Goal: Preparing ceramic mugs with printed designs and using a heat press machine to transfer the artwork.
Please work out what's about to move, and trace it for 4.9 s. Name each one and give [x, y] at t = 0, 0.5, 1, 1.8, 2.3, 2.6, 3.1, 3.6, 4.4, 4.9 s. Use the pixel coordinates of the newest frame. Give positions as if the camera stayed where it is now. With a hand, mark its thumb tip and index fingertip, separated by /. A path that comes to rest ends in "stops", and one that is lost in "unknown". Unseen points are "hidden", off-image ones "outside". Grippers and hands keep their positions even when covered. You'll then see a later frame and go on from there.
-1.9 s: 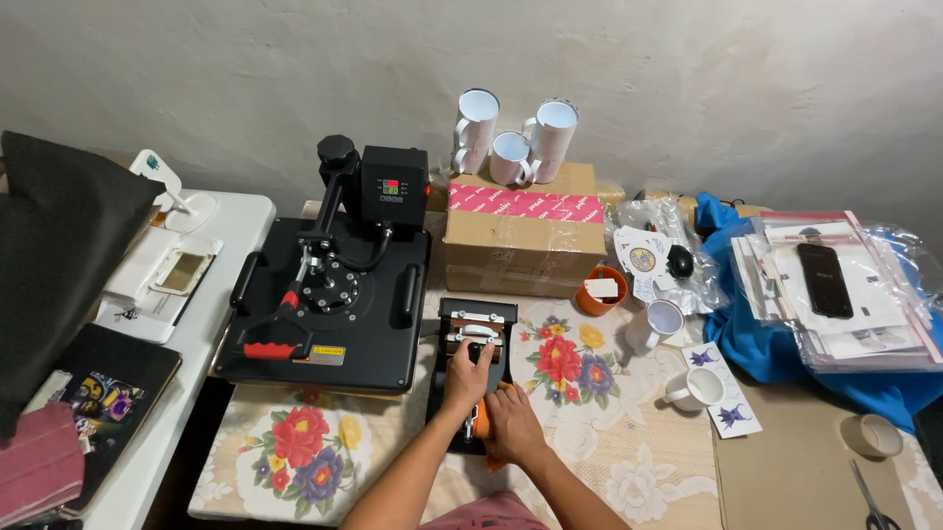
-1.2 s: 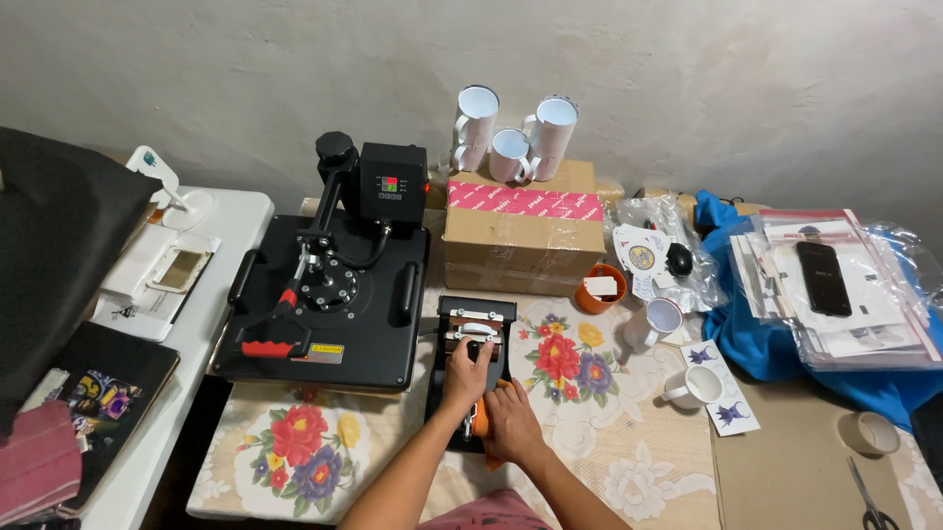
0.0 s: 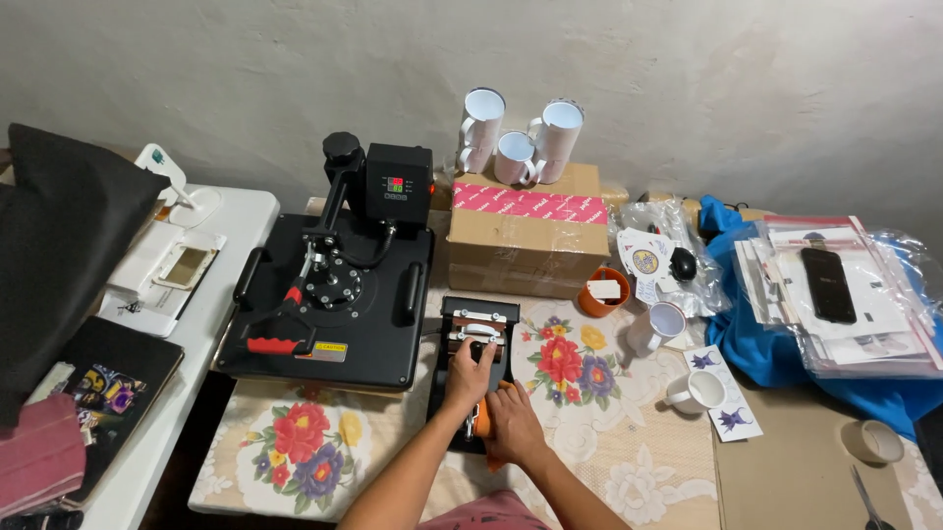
left hand: [493, 342]/[485, 354] [493, 342]/[481, 342] stops

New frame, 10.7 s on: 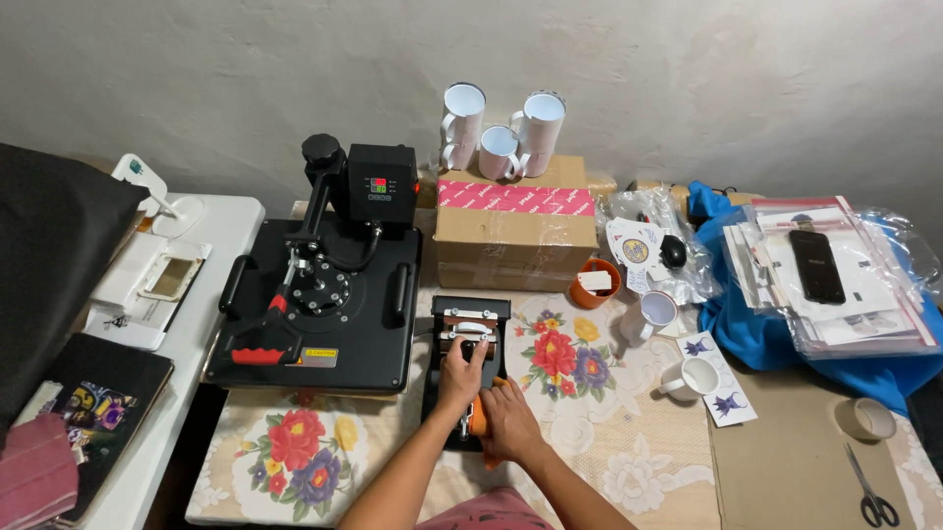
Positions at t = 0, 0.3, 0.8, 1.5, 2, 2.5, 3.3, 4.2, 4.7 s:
orange cloth: [482, 418] [483, 418] [482, 417] [495, 407] [520, 327] [483, 307] [516, 333] [616, 421] [633, 429]
white ceramic mug: [470, 325] [470, 325] [470, 325] [470, 325] [470, 325] [467, 331] [494, 341] [595, 402] [613, 407]
black-handled mug press lever: [467, 352] [467, 352] [467, 351] [465, 354] [461, 433] [461, 489] stops
brown heat-resistant wrap sheet: hidden hidden hidden hidden hidden hidden [468, 342] [610, 375] [610, 375]
left hand: [485, 340]/[468, 336] [485, 340]/[470, 337] [486, 339]/[477, 344] [480, 325]/[475, 352] [482, 421]/[481, 457] outside/[473, 525] [471, 523]/[470, 529] [563, 493]/[563, 488] [553, 509]/[551, 507]
right hand: [486, 434]/[483, 405] [488, 436]/[484, 403] [484, 435]/[481, 397] [493, 440]/[499, 427] [525, 334]/[529, 318] [473, 337]/[470, 326] [520, 350]/[511, 341] [620, 425]/[620, 416] [636, 431]/[641, 427]

